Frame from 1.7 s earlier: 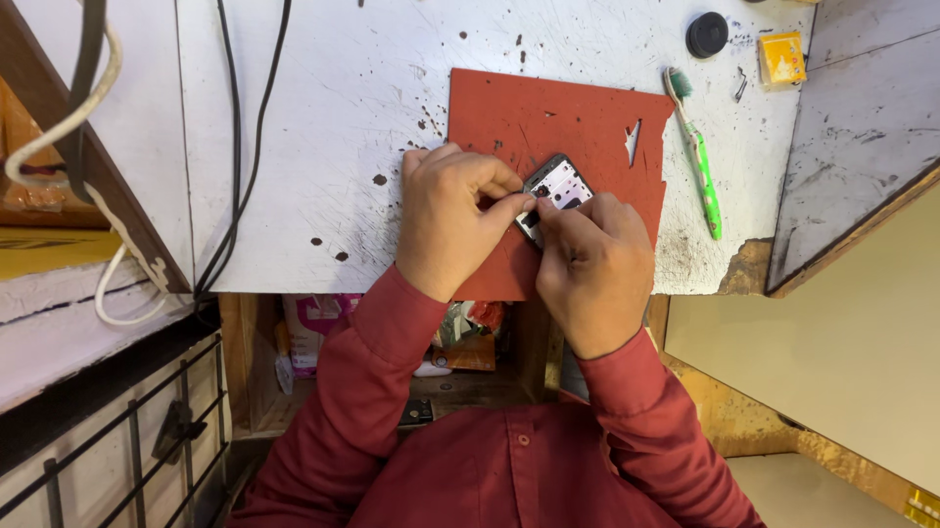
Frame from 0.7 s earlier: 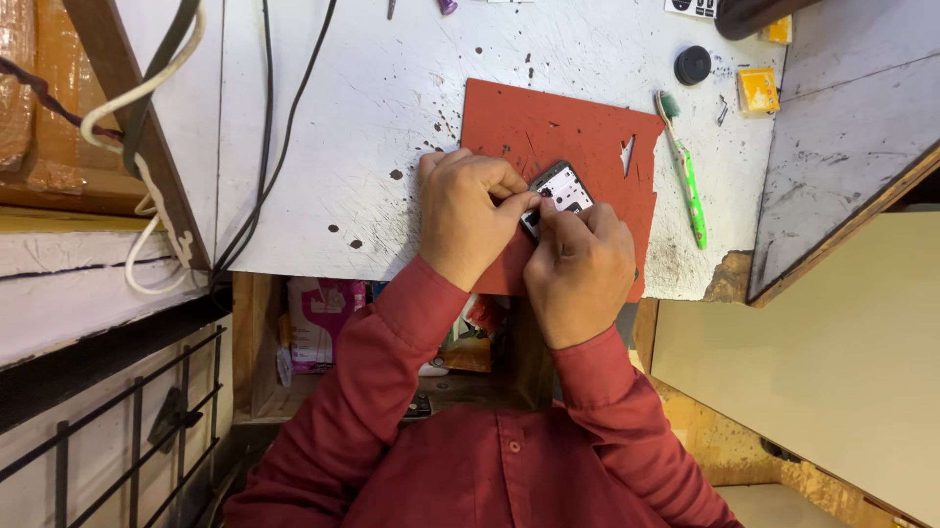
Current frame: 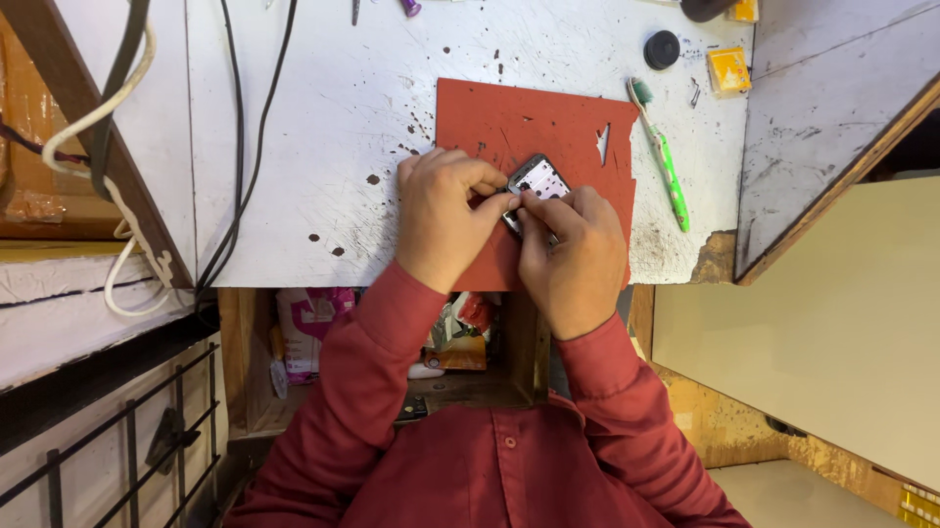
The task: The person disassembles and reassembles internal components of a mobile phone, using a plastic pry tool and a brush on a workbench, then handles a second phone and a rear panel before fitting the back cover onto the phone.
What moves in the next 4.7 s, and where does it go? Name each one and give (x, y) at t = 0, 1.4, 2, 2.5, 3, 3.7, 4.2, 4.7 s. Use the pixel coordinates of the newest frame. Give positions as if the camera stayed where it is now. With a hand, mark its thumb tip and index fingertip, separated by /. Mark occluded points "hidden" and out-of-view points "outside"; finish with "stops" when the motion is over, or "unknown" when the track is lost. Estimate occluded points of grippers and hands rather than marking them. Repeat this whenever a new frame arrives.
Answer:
pink utility knife: hidden hidden (633, 182) (635, 204) (688, 253) (703, 248) (630, 177) (612, 185)
left hand: (518, 196)/(501, 197) (524, 189)/(501, 202) (526, 198)/(506, 201) (525, 193)/(505, 200) (516, 175)/(510, 185) (486, 151)/(481, 183) (480, 154)/(485, 170) (489, 149)/(488, 172)
right hand: (525, 209)/(530, 206) (535, 203)/(537, 205) (618, 172)/(627, 167) (635, 199)/(649, 199) (695, 243)/(696, 206) (661, 247)/(664, 224) (551, 206)/(561, 186) (526, 201)/(548, 185)

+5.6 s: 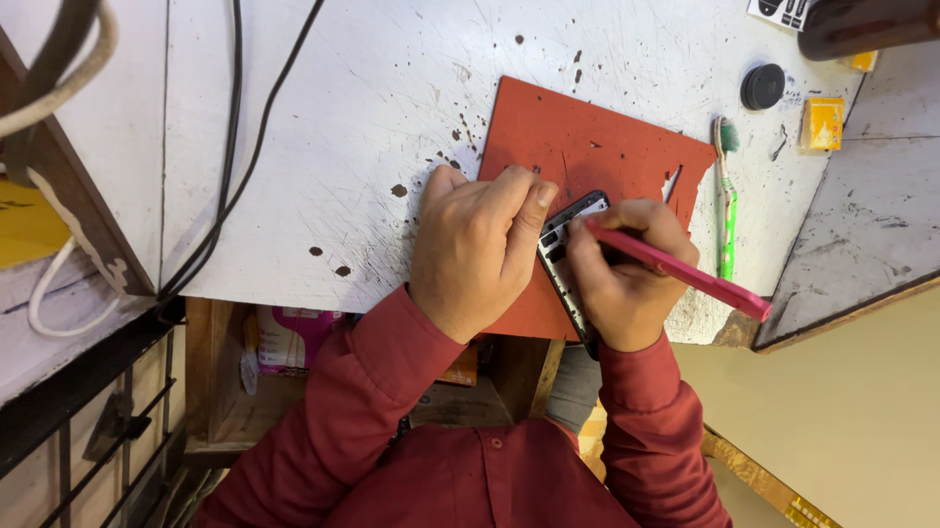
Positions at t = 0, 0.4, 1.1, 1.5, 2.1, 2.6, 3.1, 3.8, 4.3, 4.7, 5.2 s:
pink utility knife: (676, 267) (678, 268) (677, 262) (674, 258) (655, 274) (664, 262) (680, 225) (678, 245) (685, 245) (680, 245) (675, 246)
right hand: (578, 223)/(602, 225) (583, 217)/(609, 225) (584, 212)/(609, 222) (570, 220)/(601, 224) (567, 218)/(597, 225) (584, 208)/(612, 216) (573, 221)/(623, 191) (580, 208)/(615, 211) (579, 222)/(615, 219) (576, 220)/(615, 222) (576, 210)/(610, 214)

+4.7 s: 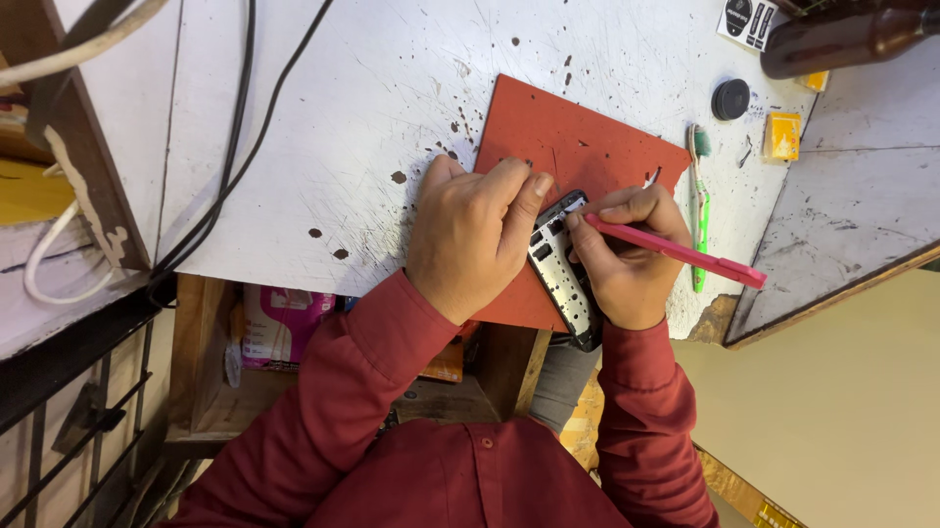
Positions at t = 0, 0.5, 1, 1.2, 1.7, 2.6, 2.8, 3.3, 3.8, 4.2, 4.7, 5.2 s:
pink utility knife: (671, 249) (667, 250) (667, 251) (667, 253) (667, 248) (657, 258) (655, 250) (661, 246) (664, 239) (751, 196) (665, 199) (665, 199)
green toothbrush: (701, 207) (701, 207) (701, 207) (701, 207) (701, 207) (701, 207) (701, 207) (701, 207) (701, 207) (703, 206) (706, 205) (595, 254)
left hand: (547, 175)/(524, 209) (548, 177)/(523, 207) (547, 175)/(522, 208) (548, 175)/(523, 209) (549, 174)/(524, 205) (548, 172)/(526, 201) (544, 170)/(523, 199) (543, 168)/(519, 199) (543, 168)/(521, 197) (541, 168)/(525, 185) (539, 159)/(537, 153) (534, 156)/(537, 132)
right hand: (573, 220)/(611, 223) (573, 210)/(607, 215) (574, 210)/(611, 216) (571, 217)/(607, 223) (569, 215)/(605, 218) (565, 216)/(597, 224) (565, 208)/(597, 215) (576, 198)/(608, 207) (579, 191)/(609, 204) (655, 227)/(721, 171) (697, 234)/(718, 213) (620, 270)/(626, 270)

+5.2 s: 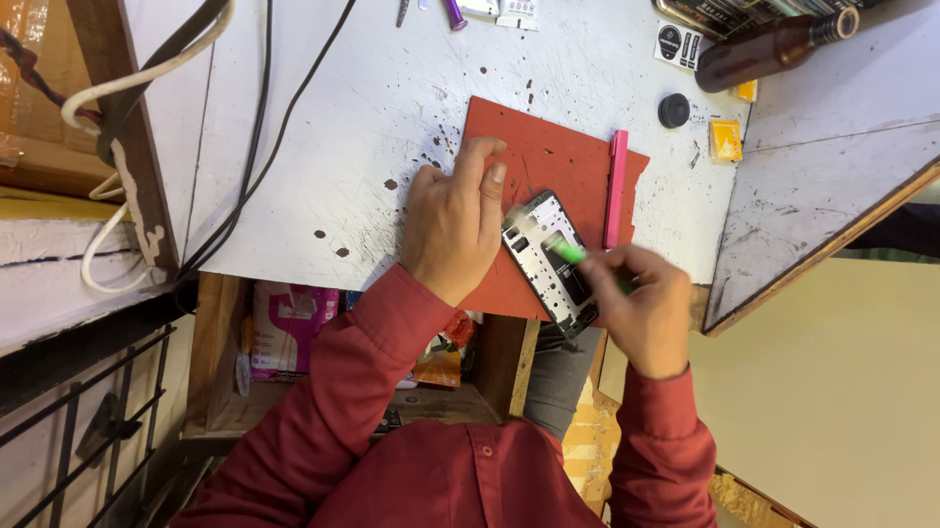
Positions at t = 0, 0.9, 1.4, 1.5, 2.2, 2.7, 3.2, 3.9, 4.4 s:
pink utility knife: (615, 192) (615, 192) (615, 192) (615, 192) (716, 179) (769, 256) (727, 235) (711, 217) (707, 216)
green toothbrush: (566, 251) (596, 222) (654, 214) (647, 210) (700, 221) stops
left hand: (499, 164)/(501, 147) (497, 165)/(497, 149) (510, 183)/(507, 192) (512, 190)/(512, 197) (525, 195)/(553, 182) (518, 185)/(537, 171) (500, 147)/(496, 126) (536, 171)/(547, 131) (554, 165)/(532, 161)
right hand: (587, 261)/(593, 261) (619, 244)/(622, 248) (657, 244)/(668, 234) (655, 246)/(672, 232) (657, 222)/(677, 195) (693, 231)/(686, 223) (654, 216)/(662, 208) (644, 198)/(642, 195) (638, 204)/(651, 180)

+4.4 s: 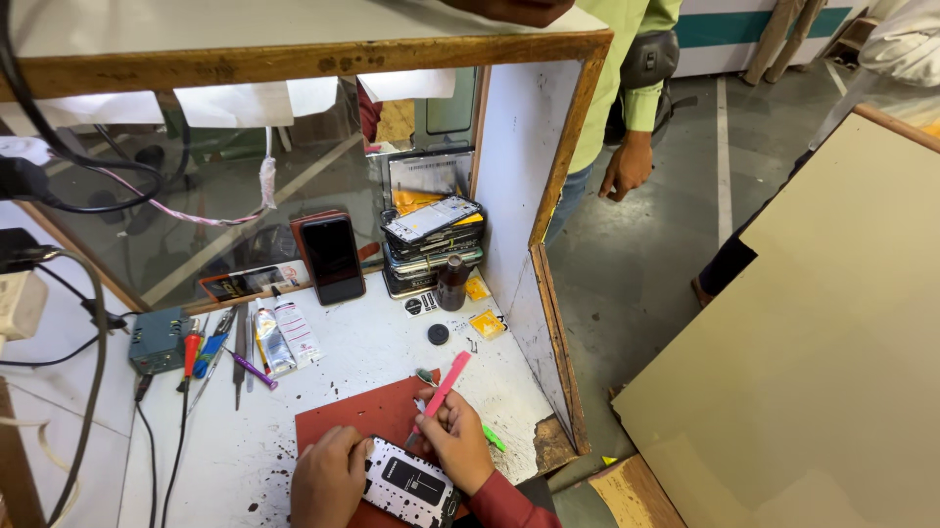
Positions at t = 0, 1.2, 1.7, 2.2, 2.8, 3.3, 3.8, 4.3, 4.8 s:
pink utility knife: (442, 393) (338, 402) stops
dark phone with rubber bands: hidden outside outside (450, 433) (465, 468) (463, 478) (462, 485) (457, 502) (461, 518)
left hand: (368, 441)/(356, 451) (273, 439)/(247, 432) (270, 439)/(252, 432) (270, 454)/(273, 452) (285, 436)/(291, 444) (286, 433)/(295, 457) (274, 441)/(283, 432) (288, 438)/(297, 438) (276, 445)/(290, 464)
right hand: (420, 418)/(421, 399) outside outside (483, 394)/(481, 370) (492, 430)/(491, 417) (490, 436)/(488, 426) (487, 442)/(484, 434) (481, 454)/(477, 446) (484, 466)/(477, 453)

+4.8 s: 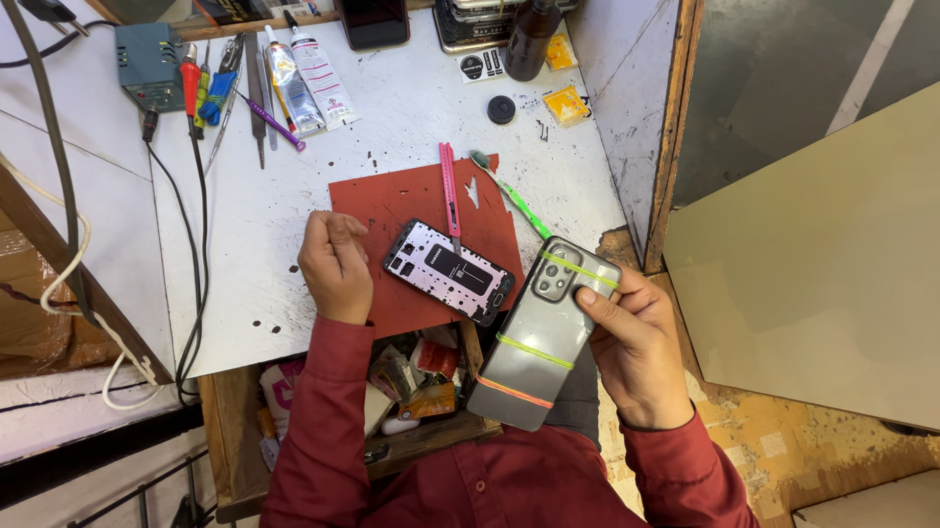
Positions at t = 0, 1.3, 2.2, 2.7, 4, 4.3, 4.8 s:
dark phone with rubber bands: (543, 333) (555, 339) (565, 345) (568, 346) (557, 365) stops
left hand: (339, 214)/(354, 235) (349, 221)/(362, 219) (557, 392)/(555, 295) (561, 387)/(559, 291) (532, 361)/(539, 295) stops
right hand: (587, 292)/(578, 275) (595, 306)/(590, 288) (597, 303)/(597, 290) (600, 308)/(594, 284) (596, 327)/(581, 303) (596, 332)/(586, 303) (597, 331)/(588, 313)

